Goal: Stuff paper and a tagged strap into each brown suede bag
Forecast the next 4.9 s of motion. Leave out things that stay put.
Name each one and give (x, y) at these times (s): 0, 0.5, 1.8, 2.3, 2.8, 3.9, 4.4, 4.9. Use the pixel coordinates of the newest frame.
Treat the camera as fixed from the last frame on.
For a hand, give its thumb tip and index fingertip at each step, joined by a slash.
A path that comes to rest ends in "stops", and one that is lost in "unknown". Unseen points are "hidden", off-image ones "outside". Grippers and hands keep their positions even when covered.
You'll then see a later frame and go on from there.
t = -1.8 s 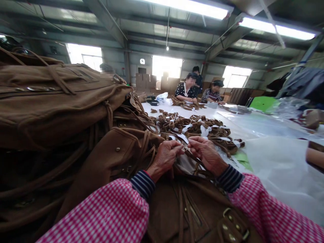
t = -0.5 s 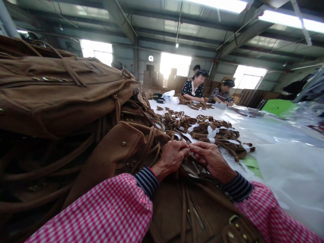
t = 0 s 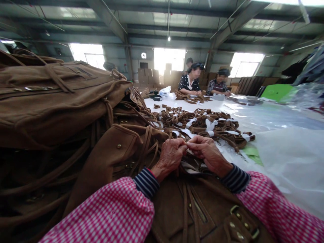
brown suede bag: (197, 206) (200, 209) (199, 209) (198, 205) (192, 197) (183, 170) (184, 175) (183, 185)
left hand: (186, 147)/(187, 153) (194, 172)/(202, 167) (196, 146)/(202, 154) (195, 149)/(203, 156) (187, 152)/(188, 146) (178, 111)/(177, 121) unknown
right hand: (186, 144)/(191, 148) (216, 162)/(209, 158) unknown

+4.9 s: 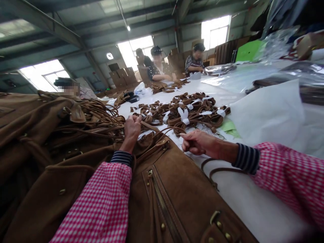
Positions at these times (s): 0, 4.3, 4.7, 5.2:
brown suede bag: (23, 125) outside hidden outside
right hand: (179, 135)/(188, 147) (53, 120)/(64, 112) outside unknown

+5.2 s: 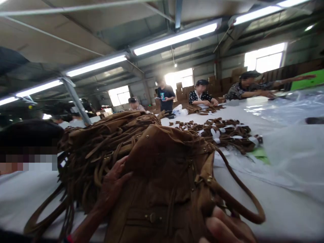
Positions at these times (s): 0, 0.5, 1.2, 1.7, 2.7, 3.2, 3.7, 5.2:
brown suede bag: (165, 189) (180, 192) (189, 209) (176, 197) (199, 180) (203, 168) (185, 171) (181, 166)
white paper strip: hidden hidden hidden (166, 166) (225, 133) hidden hidden hidden
left hand: (131, 170)/(127, 157) (161, 156)/(166, 147) (190, 196)/(195, 184) (222, 238)/(235, 223) (219, 136)/(211, 130) (191, 166)/(186, 172) unknown

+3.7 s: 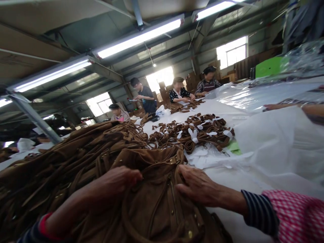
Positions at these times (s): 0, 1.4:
brown suede bag: (152, 199) (154, 187)
right hand: (180, 186)/(180, 180) (176, 153)/(174, 148)

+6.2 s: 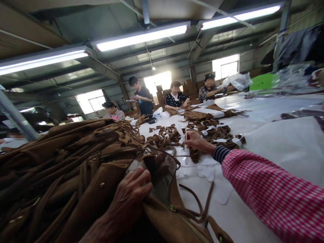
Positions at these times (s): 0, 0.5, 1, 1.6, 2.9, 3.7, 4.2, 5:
brown suede bag: (139, 206) (148, 198) (149, 197) (154, 204) (146, 236) (141, 221) (147, 216) (149, 219)
bunch of white paper strips: (182, 137) (179, 149) (180, 147) (179, 151) stops
left hand: (150, 192)/(150, 196) (183, 173)/(185, 171) (181, 175)/(184, 175) (184, 187)/(181, 187) (167, 196)/(161, 211) (165, 198)/(160, 209) (168, 201)/(174, 198) (174, 191)/(175, 199)
right hand: (186, 142)/(185, 142) (182, 144)/(186, 145) (177, 141)/(179, 144) (189, 177)/(183, 172) (177, 186)/(176, 186) (173, 187)/(172, 186) (183, 201)/(179, 198) (170, 186)/(171, 186)

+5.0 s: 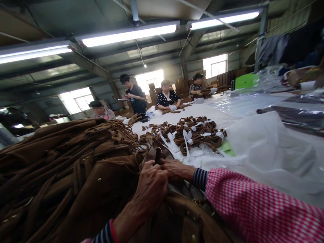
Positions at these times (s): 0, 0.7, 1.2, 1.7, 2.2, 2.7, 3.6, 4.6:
brown suede bag: (142, 206) (142, 202) (145, 204) (142, 204) (141, 185) (144, 215) (142, 202) (140, 219)
coiled brown strap with white band: hidden hidden (189, 141) (186, 135) (193, 153) (202, 168) (204, 163) (204, 163)
small green tag: hidden hidden hidden hidden hidden hidden (224, 143) (212, 140)
left hand: (164, 180)/(165, 186) (170, 185)/(169, 191) (166, 186)/(168, 188) (167, 185)/(168, 189) (165, 186)/(167, 185) (168, 184)/(168, 188) (165, 182)/(163, 190) (165, 185)/(164, 191)
right hand: (161, 178)/(162, 178) (187, 148)/(187, 153) (200, 146)/(194, 147) (188, 131)/(186, 130) (186, 146)/(190, 146) (194, 166)/(194, 168) (228, 145)/(225, 148) (216, 141)/(216, 143)

